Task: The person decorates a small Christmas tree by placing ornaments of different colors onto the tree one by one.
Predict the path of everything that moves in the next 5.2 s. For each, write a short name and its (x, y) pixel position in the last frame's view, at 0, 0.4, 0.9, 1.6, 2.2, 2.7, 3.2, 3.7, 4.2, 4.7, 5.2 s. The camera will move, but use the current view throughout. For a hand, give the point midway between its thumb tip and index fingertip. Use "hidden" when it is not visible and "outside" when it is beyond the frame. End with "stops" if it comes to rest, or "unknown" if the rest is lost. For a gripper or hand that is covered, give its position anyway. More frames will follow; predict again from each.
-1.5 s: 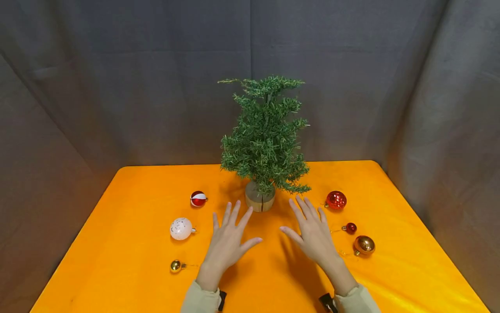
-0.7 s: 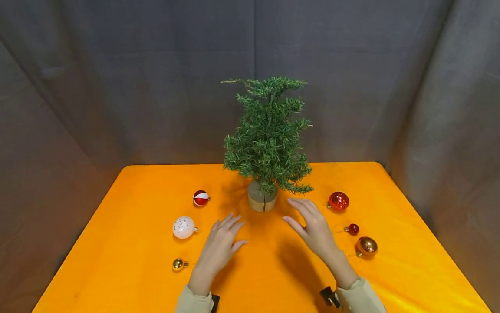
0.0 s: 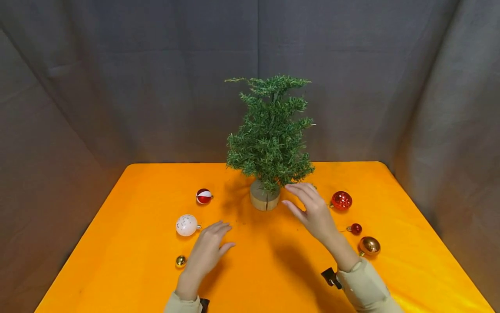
left hand: (236, 232) (228, 234) (215, 238) (198, 245) (188, 249) stops
right hand: (282, 193) (281, 188) (279, 175) (277, 164) (278, 161) (277, 156) (272, 150) stops

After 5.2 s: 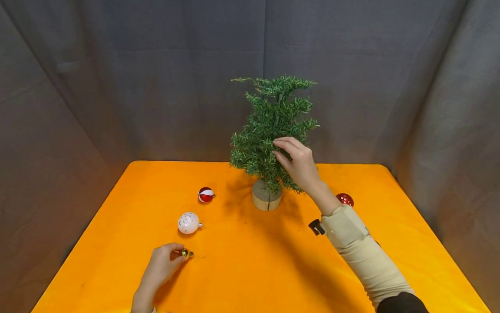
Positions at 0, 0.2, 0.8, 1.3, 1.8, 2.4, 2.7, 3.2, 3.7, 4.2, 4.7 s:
small gold ball ornament: (185, 253) (186, 251) (189, 239) (196, 227) (203, 214) (212, 203) (218, 197) (230, 182) (239, 168) (245, 161) (248, 154)
left hand: (191, 248) (192, 246) (194, 235) (200, 223) (206, 212) (216, 201) (222, 196) (233, 182) (240, 167) (246, 160) (248, 153)

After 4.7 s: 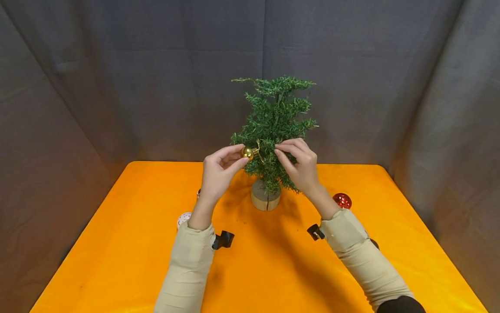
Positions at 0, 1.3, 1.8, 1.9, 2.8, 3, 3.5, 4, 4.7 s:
small gold ball ornament: (248, 154) (253, 162) (257, 167) (258, 168) (260, 172) (263, 171) (260, 169) (261, 164) (261, 157)
left hand: (248, 153) (251, 160) (254, 165) (256, 166) (264, 161) (266, 159) (265, 155) (264, 151) (264, 143)
right hand: (275, 149) (271, 153) (269, 152) (269, 151) (264, 152) (265, 151) (267, 150) (270, 147) (270, 140)

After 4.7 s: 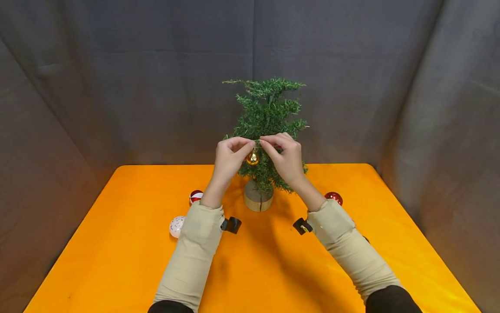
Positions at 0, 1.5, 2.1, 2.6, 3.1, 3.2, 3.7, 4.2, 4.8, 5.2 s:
left hand: (256, 144) (257, 150) (253, 148) (247, 150) (239, 155) (238, 157) (225, 164) (212, 171) (193, 183) (185, 193)
right hand: (262, 141) (265, 147) (265, 146) (265, 141) (259, 134) (258, 133) (253, 130) stops

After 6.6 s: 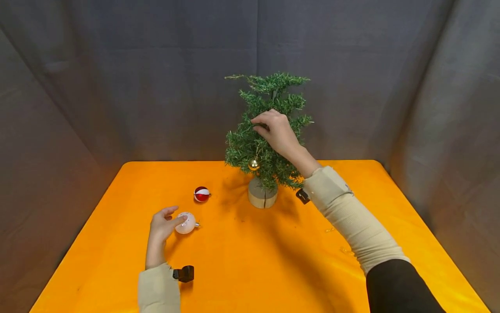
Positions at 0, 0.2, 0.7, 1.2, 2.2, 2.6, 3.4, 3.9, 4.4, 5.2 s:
white speckled ball ornament: (185, 223) (185, 223) (185, 222) (184, 222) (182, 217) (181, 211) (178, 194) (189, 182) (197, 170) (208, 152)
left hand: (186, 209) (186, 212) (187, 213) (188, 214) (184, 211) (185, 206) (181, 188) (191, 177) (198, 166) (208, 149)

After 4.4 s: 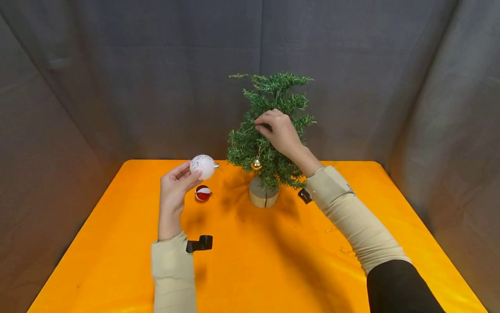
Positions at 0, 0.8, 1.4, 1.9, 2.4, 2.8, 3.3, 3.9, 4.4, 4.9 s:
white speckled ball ornament: (202, 167) (213, 149) (220, 138) (225, 129) (231, 129) (232, 129) (228, 138) (233, 147) (236, 153) (237, 153)
left hand: (200, 165) (210, 148) (217, 138) (222, 130) (227, 130) (228, 131) (224, 136) (229, 145) (230, 140) (239, 134)

